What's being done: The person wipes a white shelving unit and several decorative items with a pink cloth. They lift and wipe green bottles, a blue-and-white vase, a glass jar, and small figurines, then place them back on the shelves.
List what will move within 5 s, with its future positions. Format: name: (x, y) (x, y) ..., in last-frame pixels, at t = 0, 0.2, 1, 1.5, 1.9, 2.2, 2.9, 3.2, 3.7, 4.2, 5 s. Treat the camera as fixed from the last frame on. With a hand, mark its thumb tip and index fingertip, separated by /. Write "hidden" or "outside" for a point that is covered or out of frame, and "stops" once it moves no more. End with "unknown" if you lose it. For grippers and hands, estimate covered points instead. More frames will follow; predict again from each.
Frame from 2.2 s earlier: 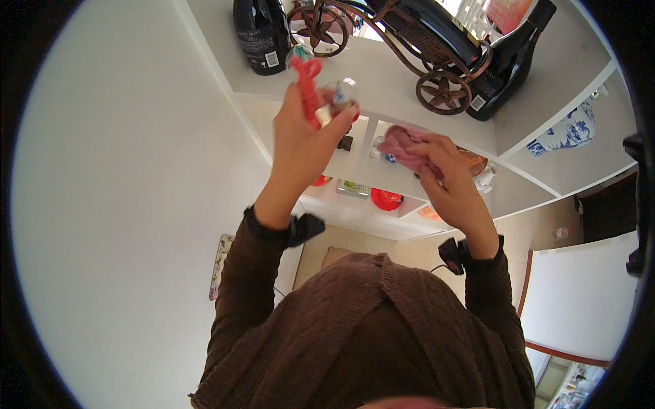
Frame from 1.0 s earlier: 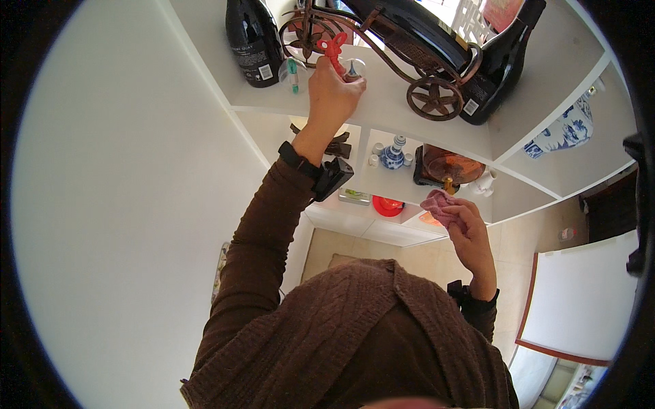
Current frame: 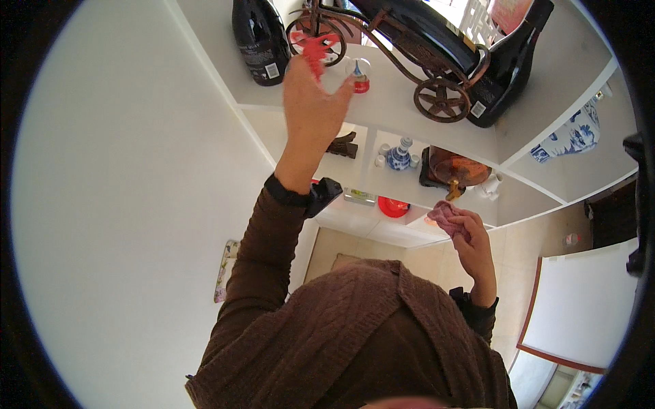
pink cloth: (445, 218) (442, 214) (443, 222) (444, 222) (442, 220) (418, 201) (288, 87) (251, 106) (289, 132) (402, 198) (430, 222)
red plastic corkscrew: (315, 56) (341, 48) (340, 38) (352, 51) (353, 60) stops
snow globe with red base: (358, 77) (357, 72) (378, 87) stops
clear glass ornament with teal center: (298, 73) (298, 73) (298, 73) (298, 73) (298, 73) (289, 74) (225, 216) (234, 223) (238, 202) (315, 71) (322, 65)
left hand: (351, 82)/(317, 66) (371, 75)/(340, 57) (348, 51)/(344, 48) (361, 71)/(351, 58) (325, 77)/(281, 61) (312, 76)/(276, 61) (247, 211)/(215, 202) (254, 220)/(225, 211) (261, 202)/(229, 189) (333, 84)/(307, 61) (384, 105)/(362, 92)
right hand: (458, 236)/(450, 220) (456, 234)/(447, 219) (455, 239)/(448, 225) (458, 239)/(449, 225) (455, 237)/(446, 222) (435, 221)/(424, 204) (293, 109)/(289, 92) (255, 115)/(246, 108) (307, 135)/(289, 128) (419, 208)/(409, 198) (441, 235)/(435, 222)

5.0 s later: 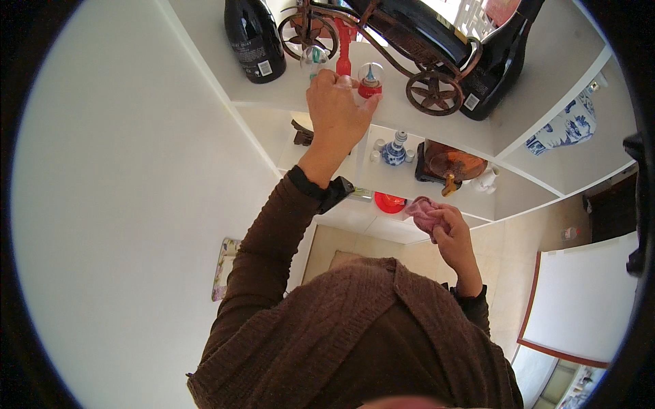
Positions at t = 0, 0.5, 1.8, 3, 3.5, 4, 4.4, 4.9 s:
pink cloth: (426, 216) (428, 220) (429, 219) (450, 175) (315, 140) (294, 155) (273, 74) (269, 57)
dark wine bottle: (255, 38) (255, 38) (247, 15) (290, 195) (296, 224) (283, 228) (263, 259) (253, 295)
left hand: (377, 99)/(354, 87) (360, 82)/(336, 70) (276, 15)/(242, 12) (304, 153)/(295, 158) (311, 179)/(300, 184) (281, 192)/(274, 203) (248, 225)/(250, 235) (229, 268)/(235, 277)
right hand: (437, 229)/(430, 216) (439, 234)/(433, 220) (438, 230)/(432, 218) (487, 195)/(468, 165) (339, 142)/(315, 129) (314, 154)/(298, 138) (259, 97)/(260, 75) (258, 74)/(260, 64)

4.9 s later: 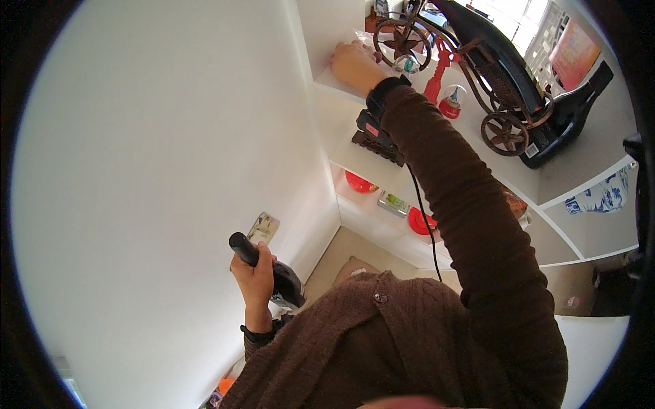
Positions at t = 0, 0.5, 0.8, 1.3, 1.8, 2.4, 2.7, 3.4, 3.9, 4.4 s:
pink cloth: (353, 51) (358, 59) (365, 62) (333, 95) (327, 71) (298, 197) (337, 162) (378, 211) (395, 226) (397, 189)
dark wine bottle: (274, 276) (283, 273) (283, 278) (281, 280) (285, 279) (313, 251) (319, 227) (309, 203) (339, 214) (344, 213)
left hand: (261, 243)/(264, 253) (268, 238)/(271, 250) (269, 243)/(273, 254) (267, 247)/(271, 259) (273, 247)/(278, 260) (326, 209)/(318, 215) (322, 189)/(319, 200) (270, 159)/(275, 168) (355, 248)/(369, 187) (337, 201)/(357, 192)
right hand: (339, 64)/(343, 55) (337, 75)/(344, 66) (342, 76)/(352, 62) (334, 96)/(344, 89) (323, 71)/(329, 63) (320, 204)/(303, 191) (342, 172)/(340, 157) (385, 187)/(357, 194) (393, 194)/(361, 203) (417, 166)/(400, 184)

